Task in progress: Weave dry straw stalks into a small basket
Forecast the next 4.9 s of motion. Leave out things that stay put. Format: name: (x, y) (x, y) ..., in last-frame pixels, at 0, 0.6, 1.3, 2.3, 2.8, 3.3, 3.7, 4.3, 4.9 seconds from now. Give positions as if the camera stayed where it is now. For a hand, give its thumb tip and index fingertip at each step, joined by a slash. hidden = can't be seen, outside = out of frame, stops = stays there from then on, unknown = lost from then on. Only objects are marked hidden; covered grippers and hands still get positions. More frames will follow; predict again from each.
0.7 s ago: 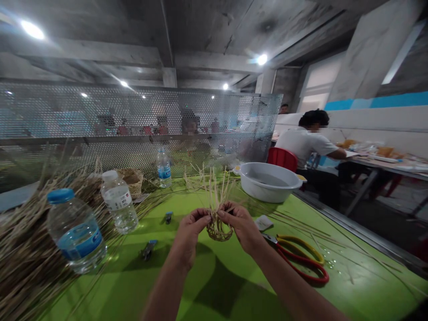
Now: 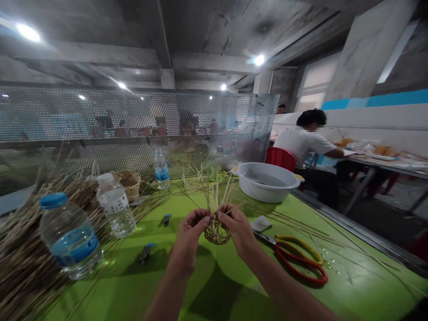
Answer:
left hand: (211, 218)/(208, 213) (214, 220)/(208, 217) (215, 219)/(211, 221) (215, 221)/(212, 217) (211, 219)/(206, 215) (208, 217)/(203, 213) (215, 222)/(212, 217) (212, 214)/(208, 216) (205, 213)/(203, 213)

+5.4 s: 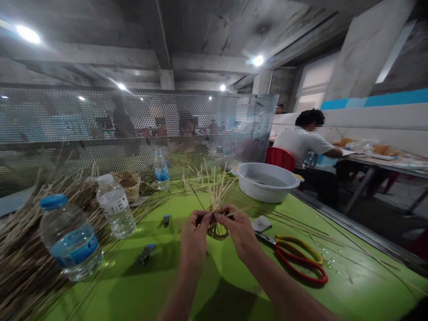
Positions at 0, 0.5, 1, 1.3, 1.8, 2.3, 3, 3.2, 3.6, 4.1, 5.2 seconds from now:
left hand: (211, 213)/(211, 216) (213, 217)/(208, 215) (213, 217)/(203, 216) (213, 219)/(208, 220) (213, 219)/(210, 222) (212, 219)/(208, 222) (193, 206)/(216, 214) (204, 211)/(216, 209) (211, 220)/(211, 208) (217, 231)/(221, 213) (208, 222)/(207, 205)
right hand: (215, 214)/(217, 215) (216, 215)/(217, 217) (214, 217)/(215, 219) (213, 218)/(214, 220) (214, 215)/(218, 216) (216, 214)/(220, 215) (219, 219)/(219, 217) (222, 219)/(222, 218) (220, 219)/(221, 217) (218, 222)/(215, 215) (221, 213)/(222, 203)

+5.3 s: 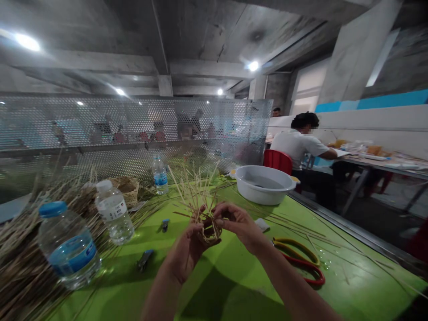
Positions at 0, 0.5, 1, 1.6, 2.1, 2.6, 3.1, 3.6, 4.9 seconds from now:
partly woven straw basket with upright stalks: (208, 228) (207, 230) (206, 226) (208, 223) (210, 215) (209, 220) (210, 221) (209, 223) (212, 224)
left hand: (206, 226)/(205, 208) (206, 228)/(207, 211) (205, 225)/(202, 207) (207, 222)/(200, 206) (194, 210)/(181, 205) (200, 214)/(198, 217) (204, 217)/(201, 216) (200, 215)/(198, 214) (209, 228)/(205, 221)
right hand: (216, 221)/(216, 215) (213, 227)/(207, 220) (214, 220)/(216, 211) (216, 217)/(216, 210) (218, 211)/(220, 205) (216, 215)/(217, 208) (216, 215)/(217, 209) (214, 218)/(216, 212) (217, 212)/(217, 213)

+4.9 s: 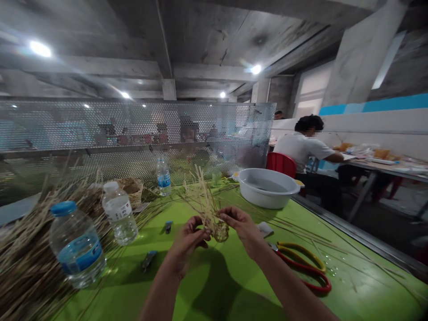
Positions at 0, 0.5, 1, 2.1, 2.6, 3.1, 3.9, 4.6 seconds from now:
right hand: (221, 214)/(221, 215) (216, 226)/(215, 218) (219, 221)/(222, 223) (220, 225)/(219, 217) (221, 224)/(220, 216) (218, 225)/(216, 220) (215, 226)/(216, 223) (219, 225)/(219, 222)

